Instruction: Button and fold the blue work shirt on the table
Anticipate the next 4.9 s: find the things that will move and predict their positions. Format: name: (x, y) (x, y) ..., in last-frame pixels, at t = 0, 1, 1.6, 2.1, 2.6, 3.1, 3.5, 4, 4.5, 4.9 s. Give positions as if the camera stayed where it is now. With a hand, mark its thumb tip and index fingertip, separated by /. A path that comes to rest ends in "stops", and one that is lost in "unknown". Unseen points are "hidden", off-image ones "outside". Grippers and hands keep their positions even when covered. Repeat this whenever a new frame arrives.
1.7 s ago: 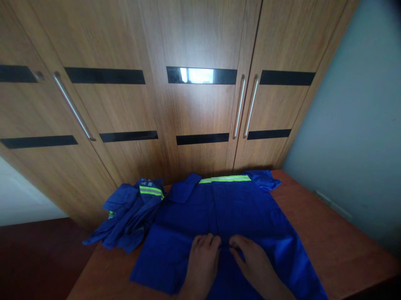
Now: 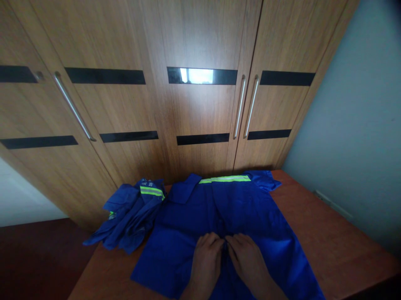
blue work shirt with reflective stripe: (222, 232) (220, 230) (218, 229) (218, 229) (214, 228) (213, 230) stops
left hand: (217, 247)/(227, 248) (212, 233)/(221, 226) (215, 219)/(223, 216) (199, 201)/(200, 196) (189, 221)/(190, 230) (203, 235)/(207, 235) (206, 234)/(209, 237) (206, 234)/(211, 237) (206, 233)/(212, 234) (209, 233)/(215, 232)
right hand: (233, 244)/(224, 241) (232, 225)/(226, 218) (226, 217)/(221, 215) (239, 189)/(235, 187) (244, 203)/(239, 208) (226, 227)/(221, 225) (226, 220)/(219, 218) (215, 222)/(208, 216) (223, 211)/(216, 204) (229, 220)/(222, 220)

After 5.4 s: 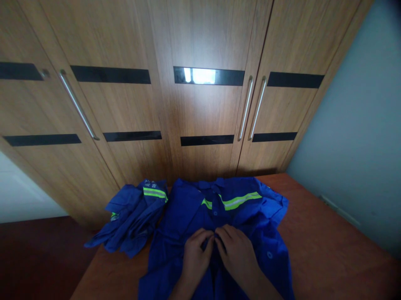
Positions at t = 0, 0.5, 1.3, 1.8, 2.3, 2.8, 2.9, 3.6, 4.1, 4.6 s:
left hand: (213, 237)/(219, 237) (213, 238)/(220, 239) (188, 235)/(192, 240) (207, 230)/(211, 223) (207, 225)/(216, 214) (206, 225)/(214, 214) (206, 227)/(215, 214) (208, 221)/(217, 218) (203, 213)/(207, 210) (179, 232)/(179, 243)
right hand: (221, 240)/(216, 238) (222, 236)/(216, 237) (253, 228)/(248, 229) (221, 215)/(219, 207) (236, 212)/(231, 207) (226, 226)/(217, 216) (227, 223)/(217, 217) (221, 220)/(216, 223) (228, 205)/(223, 203) (256, 233)/(249, 236)

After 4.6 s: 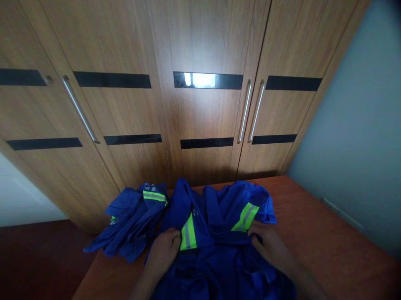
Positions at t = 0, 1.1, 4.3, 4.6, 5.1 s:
blue work shirt with reflective stripe: (217, 243) (213, 244) hidden (107, 202) (144, 224)
left hand: (179, 236)/(178, 247) (205, 233)/(211, 231) unknown
right hand: (256, 237)/(249, 239) (217, 232)/(210, 233) (252, 244)/(244, 238) (245, 245)/(239, 241) (244, 248)/(237, 246)

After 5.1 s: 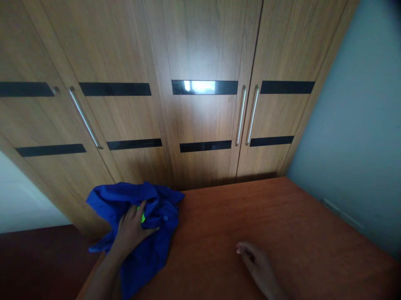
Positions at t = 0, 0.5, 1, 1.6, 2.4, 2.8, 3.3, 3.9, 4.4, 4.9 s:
left hand: (154, 224)/(144, 200) (188, 241)/(191, 236) (213, 234)/(214, 242) stops
right hand: (243, 250)/(236, 247) (229, 239)/(224, 239) (213, 230)/(209, 239) (213, 228)/(209, 238) (214, 230)/(210, 240) stops

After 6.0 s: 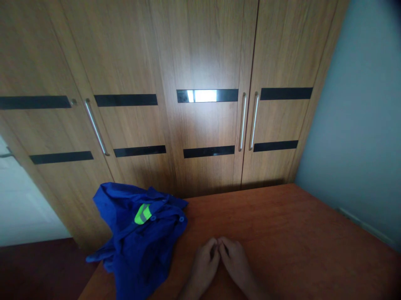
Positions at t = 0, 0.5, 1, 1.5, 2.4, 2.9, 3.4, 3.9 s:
left hand: (219, 247)/(221, 254) (219, 247)/(221, 256) (219, 248)/(222, 255) (218, 248)/(221, 254) (219, 247)/(222, 255) (219, 248)/(222, 255) (219, 247)/(222, 255) (216, 243)/(221, 244)

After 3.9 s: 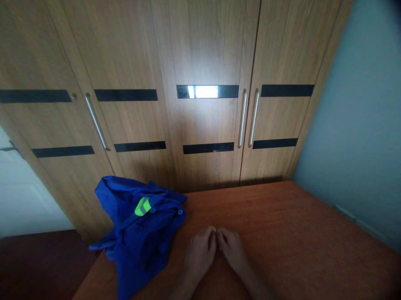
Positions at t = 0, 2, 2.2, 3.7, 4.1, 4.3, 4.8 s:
blue work shirt with reflective stripe: (143, 227) (186, 221) (204, 227) (219, 251) (222, 250) stops
right hand: (218, 231)/(215, 243) (291, 166)/(284, 151) (277, 154)/(270, 145) (260, 234)/(263, 233) (250, 230)/(255, 231) (249, 221)/(252, 218) (265, 199)/(261, 197)

